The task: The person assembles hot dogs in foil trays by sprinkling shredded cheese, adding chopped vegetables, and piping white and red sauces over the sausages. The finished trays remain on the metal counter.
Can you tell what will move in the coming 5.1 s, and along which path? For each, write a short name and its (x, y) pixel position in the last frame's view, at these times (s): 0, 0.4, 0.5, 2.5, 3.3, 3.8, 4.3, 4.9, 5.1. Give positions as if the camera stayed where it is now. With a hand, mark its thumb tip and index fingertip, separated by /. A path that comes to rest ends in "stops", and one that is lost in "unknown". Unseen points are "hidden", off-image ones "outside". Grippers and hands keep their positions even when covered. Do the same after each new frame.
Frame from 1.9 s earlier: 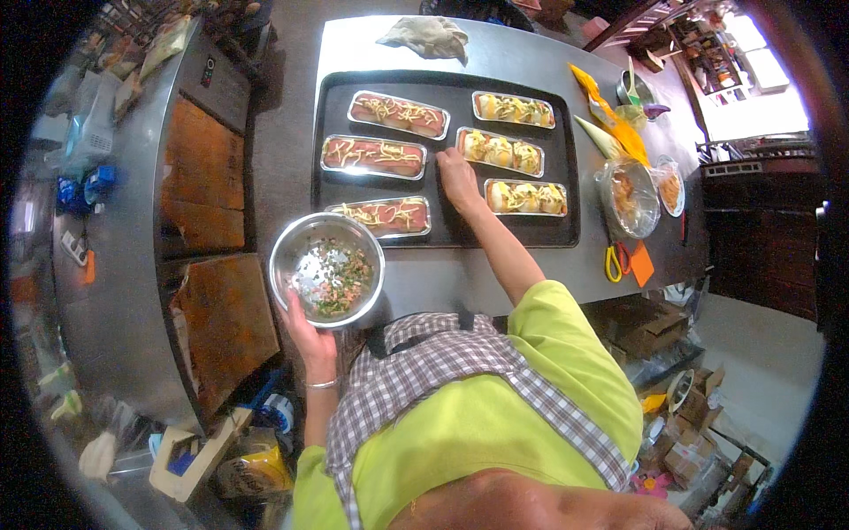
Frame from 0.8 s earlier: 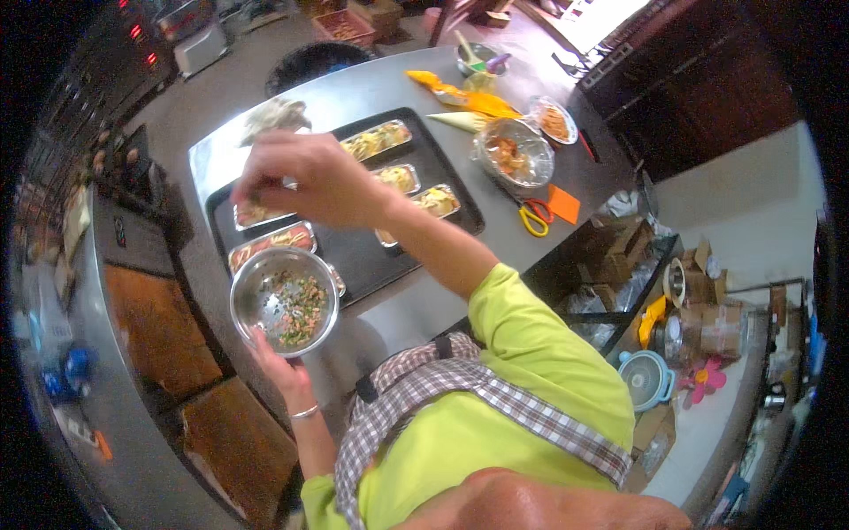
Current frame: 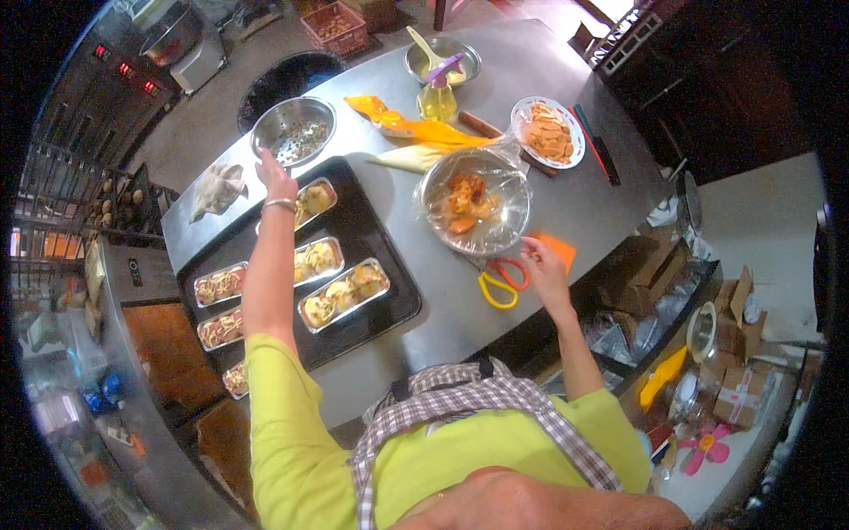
small steel bowl of chopped vegetables: (293, 132) (331, 123) (342, 120) stops
large steel bowl covered in plastic wrap: (475, 201) (475, 201) (489, 204) (533, 217) stops
piping bag of white sauce: (418, 158) (418, 158) (418, 158) (337, 307) (221, 362) (214, 350) (221, 363) (220, 344) (228, 360)
left hand: (272, 146)/(278, 148) (305, 131)/(287, 138) (317, 129)/(297, 128) (291, 293)/(282, 276) (255, 395)/(248, 395) stops
right hand: (527, 261)/(528, 245) (541, 217)/(546, 209) (534, 216)/(537, 209) (315, 315)/(290, 266) (199, 359)/(204, 356) (191, 345)/(201, 340) (196, 353)/(206, 348) (197, 338)/(207, 333) (203, 349)/(213, 342)

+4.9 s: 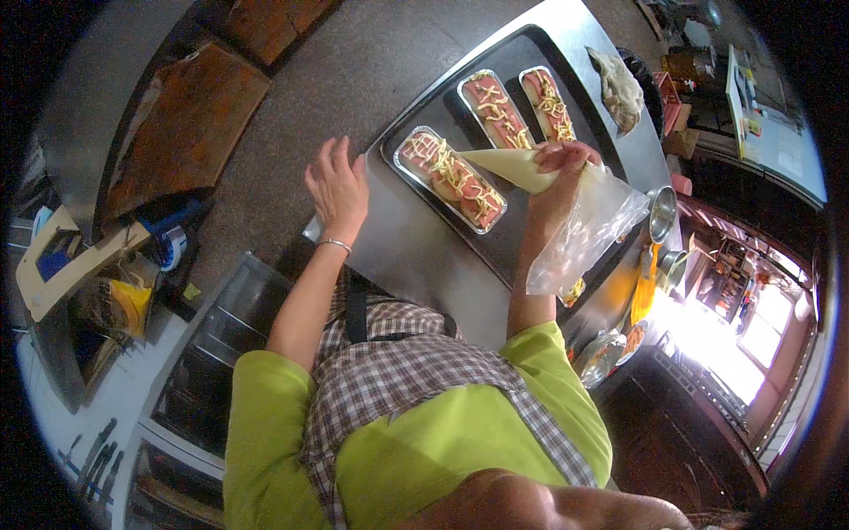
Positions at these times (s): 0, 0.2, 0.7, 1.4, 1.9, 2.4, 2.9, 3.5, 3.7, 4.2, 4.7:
piping bag of white sauce: (541, 171) (524, 190) (548, 187) (556, 202) (551, 219) (569, 224) (570, 243) (581, 223) (607, 175) (563, 96) (590, 109)
left hand: (361, 160)/(345, 140) (363, 160)/(348, 139) (360, 160)/(344, 139) (359, 158)/(343, 139) (359, 159)/(344, 138) (356, 158)/(342, 138) (356, 158)/(341, 138) (357, 140)/(347, 129) (360, 142)/(353, 132) stops
right hand: (576, 154)/(560, 150) (564, 169)/(549, 162) (588, 171)/(567, 167) (595, 186)/(574, 183) (585, 200)/(571, 195) (606, 208)/(594, 203) (610, 226)/(592, 223) (625, 210)/(613, 200) (655, 183)/(638, 163) (612, 85)/(589, 82) (636, 103)/(611, 97)

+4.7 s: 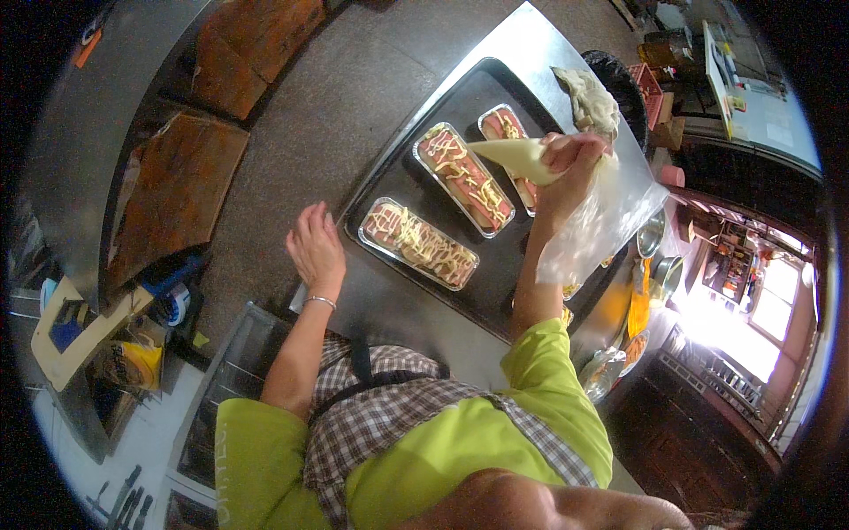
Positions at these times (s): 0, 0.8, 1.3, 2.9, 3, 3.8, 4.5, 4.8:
piping bag of white sauce: (544, 160) (536, 192) (556, 195) (566, 242) (565, 242) (590, 250) (595, 161) (576, 136)
right hand: (596, 146)/(568, 141) (583, 176)/(560, 169) (605, 182)/(580, 179) (597, 231)/(581, 229) (605, 232)/(587, 228) (625, 243)/(602, 238) (646, 165)/(622, 150) (622, 127)/(598, 122)

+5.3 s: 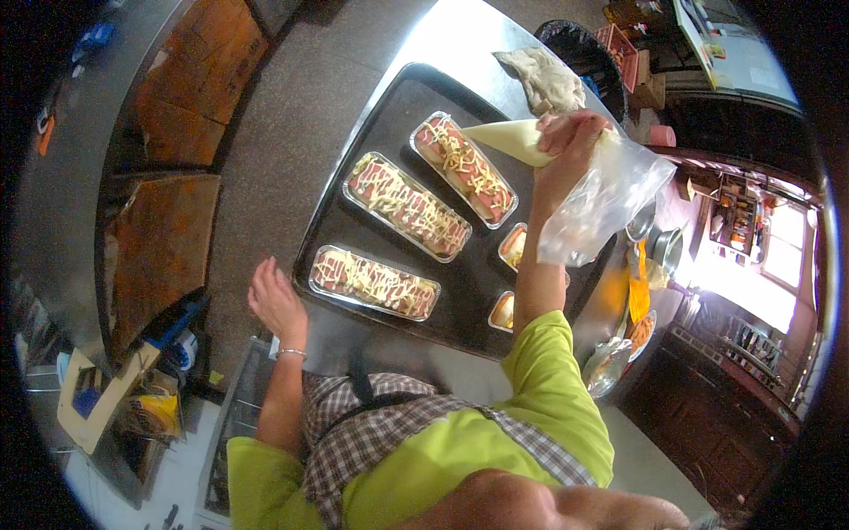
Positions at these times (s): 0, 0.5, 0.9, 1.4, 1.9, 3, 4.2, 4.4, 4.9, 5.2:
piping bag of white sauce: (547, 143) (553, 158) (558, 173) (549, 197) (581, 194) (591, 217) (602, 262) (590, 282) (594, 282) (596, 288)
right hand: (601, 123)/(570, 121) (607, 139)/(580, 138) (613, 156)/(584, 156) (606, 177)/(577, 176) (629, 183)/(602, 182) (638, 210)/(613, 208) (647, 261)/(627, 246) (624, 281)/(603, 269) (630, 274)/(607, 270) (635, 284)/(613, 277)

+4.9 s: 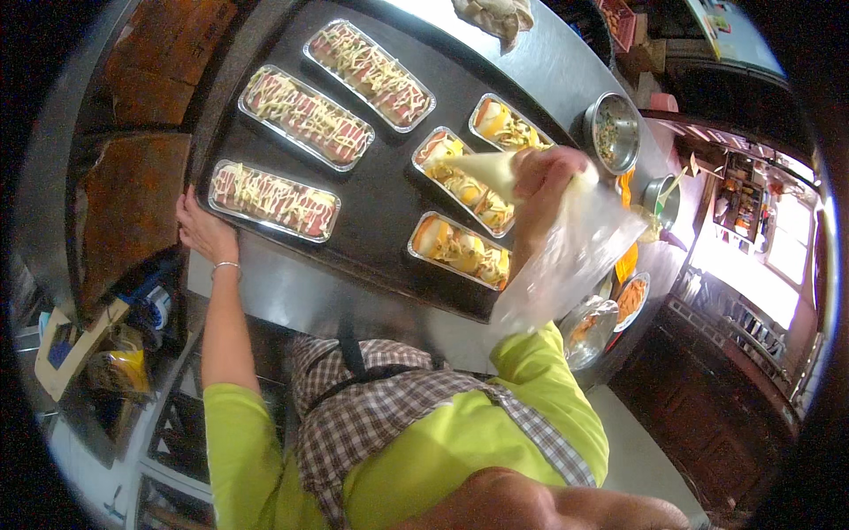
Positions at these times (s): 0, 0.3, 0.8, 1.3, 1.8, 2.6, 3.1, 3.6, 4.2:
piping bag of white sauce: (524, 178) (529, 187) (560, 189) (557, 209) (575, 217) (586, 237) (593, 246) (591, 251) (503, 279)
right hand: (576, 162)/(546, 164) (588, 178)/(556, 175) (607, 171)/(579, 178) (611, 197)/(583, 196) (621, 202)/(596, 201) (631, 223)/(607, 224) (637, 238)/(615, 243) (635, 249)/(611, 237) (555, 287)/(523, 264)

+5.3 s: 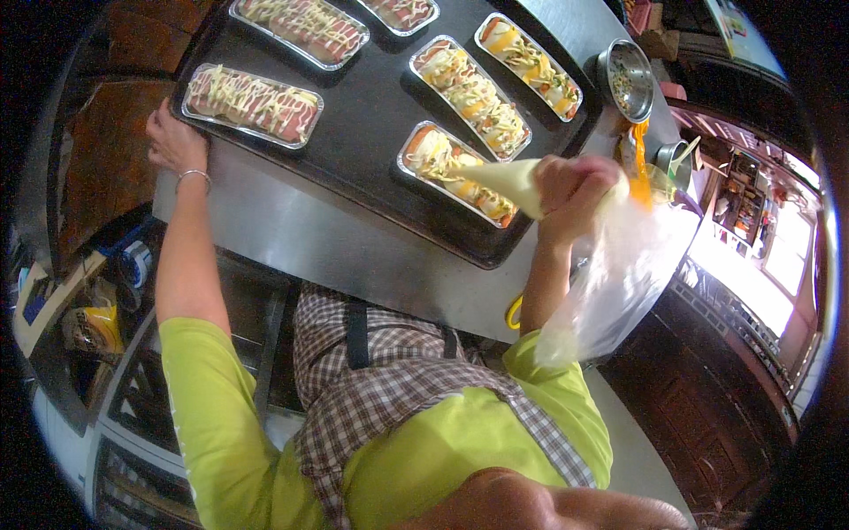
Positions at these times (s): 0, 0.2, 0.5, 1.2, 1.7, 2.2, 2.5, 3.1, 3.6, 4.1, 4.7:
piping bag of white sauce: (547, 187) (550, 181) (562, 194) (576, 208) (581, 231) (594, 233) (592, 246) (588, 256) (621, 212) (704, 275) (636, 203)
left hand: (182, 120)/(166, 100) (182, 123)/(166, 99) (181, 122)/(165, 99) (178, 120)/(163, 100) (176, 122)/(161, 100) (175, 120)/(159, 99) (175, 118)/(158, 98) (148, 130)/(132, 131) (638, 264)/(681, 183) (685, 315)/(714, 320) (640, 348)/(664, 343)
right hand: (614, 176)/(575, 164) (613, 162)/(577, 155) (621, 188)/(587, 176) (637, 202)/(610, 199) (640, 223)/(608, 217) (646, 232)/(622, 225) (645, 245)/(621, 238) (634, 249)/(612, 238) (605, 210)/(631, 175) (685, 243)/(716, 193) (640, 145)/(636, 121)

